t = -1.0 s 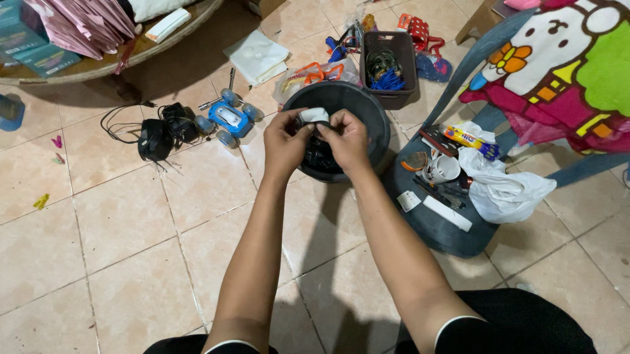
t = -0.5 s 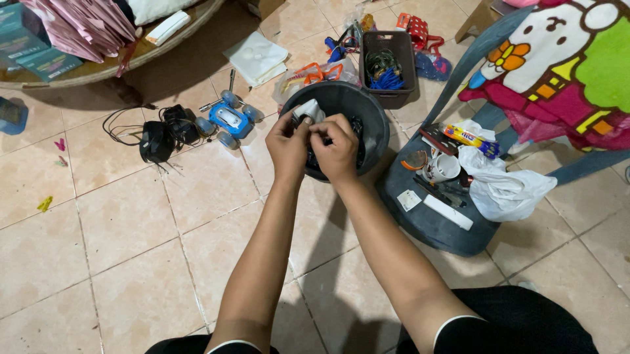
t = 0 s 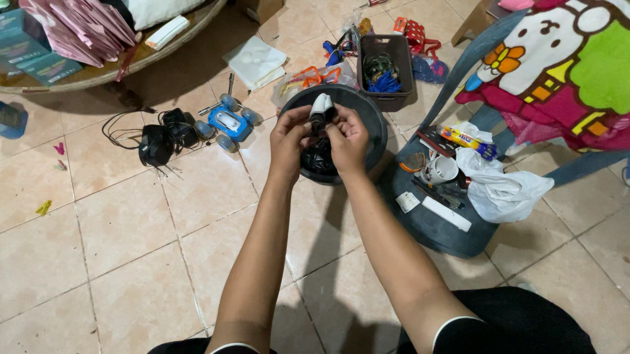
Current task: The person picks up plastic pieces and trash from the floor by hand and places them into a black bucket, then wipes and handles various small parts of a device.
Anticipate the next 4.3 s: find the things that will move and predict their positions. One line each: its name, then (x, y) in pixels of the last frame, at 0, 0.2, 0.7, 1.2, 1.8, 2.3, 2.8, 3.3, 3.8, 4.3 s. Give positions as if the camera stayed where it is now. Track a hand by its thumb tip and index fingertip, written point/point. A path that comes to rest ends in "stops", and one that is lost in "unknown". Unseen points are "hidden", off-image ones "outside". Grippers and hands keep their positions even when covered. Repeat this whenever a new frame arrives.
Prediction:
white charger with wrapped black cable: (322, 109) (323, 110) (333, 111) (330, 110) (335, 80) (389, 103) (397, 42) hidden hidden hidden
small white square packet: (408, 202) (408, 202) (408, 202) (408, 202) (408, 202) (408, 202) (408, 202) (408, 202) (409, 199) (395, 162)
left hand: (307, 126)/(310, 111) (320, 128)/(308, 106) (318, 129)/(308, 102) (321, 127)/(317, 105) (332, 105)/(325, 75) (380, 109)/(380, 104) (400, 108)/(402, 108) (410, 177)/(406, 168) (401, 196)/(401, 186) (388, 172)/(384, 172)
right hand: (329, 122)/(332, 106) (340, 121)/(329, 107) (353, 115)/(334, 116) (347, 115)/(331, 123) (341, 79)/(334, 87) (395, 97)/(389, 113) (408, 96)/(403, 99) (425, 174)/(425, 173) (418, 198)/(424, 186) (406, 163)/(412, 170)

